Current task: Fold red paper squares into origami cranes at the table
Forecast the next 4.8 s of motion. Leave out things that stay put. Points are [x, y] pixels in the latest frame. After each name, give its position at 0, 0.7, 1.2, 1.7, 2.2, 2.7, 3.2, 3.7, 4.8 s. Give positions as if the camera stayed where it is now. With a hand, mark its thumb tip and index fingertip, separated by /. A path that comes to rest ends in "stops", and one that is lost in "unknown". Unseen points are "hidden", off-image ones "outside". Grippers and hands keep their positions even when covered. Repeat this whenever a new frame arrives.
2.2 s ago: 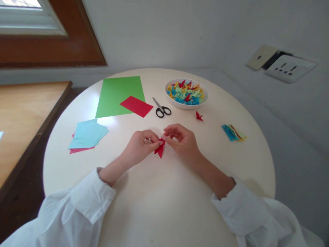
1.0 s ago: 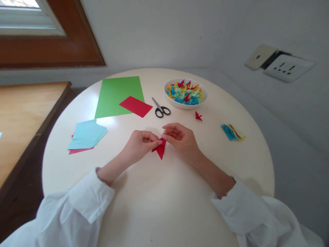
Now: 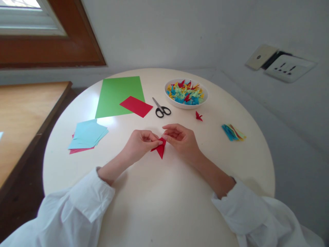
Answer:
red origami crane: [160, 147] [161, 147] [161, 147] [161, 148] [160, 147] [162, 142] [163, 138] [164, 139] [167, 139]
left hand: [164, 142]/[159, 146] [164, 142]/[156, 146] [164, 142]/[157, 146] [163, 144]/[160, 143] [162, 140]/[160, 145] [162, 140]/[160, 143] [162, 139]/[159, 143] [159, 137]/[161, 135] [162, 138]/[160, 139]
right hand: [162, 136]/[163, 129] [161, 136]/[163, 129] [162, 136]/[164, 130] [161, 138]/[163, 132] [160, 140]/[160, 131] [164, 137]/[163, 126] [164, 142]/[163, 129] [168, 137]/[167, 134] [163, 139]/[165, 138]

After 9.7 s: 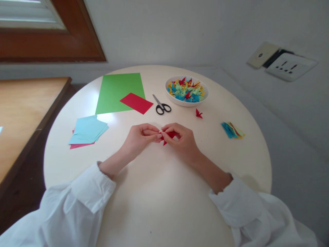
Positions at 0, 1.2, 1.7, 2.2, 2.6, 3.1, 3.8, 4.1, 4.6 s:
red origami crane: [167, 137] [158, 132] [154, 133] [154, 134] stops
left hand: [166, 135]/[159, 133] [160, 135]/[160, 127] [158, 132]/[158, 134] [157, 132]/[156, 135] [158, 133]/[155, 137] [158, 134]/[154, 137] [157, 134]/[154, 137] [157, 135]/[154, 136] [155, 133]/[152, 135]

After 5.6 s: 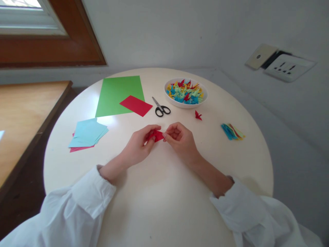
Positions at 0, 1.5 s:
red origami crane: [157, 136] [163, 141]
left hand: [155, 139]/[160, 129] [161, 141]/[162, 140]

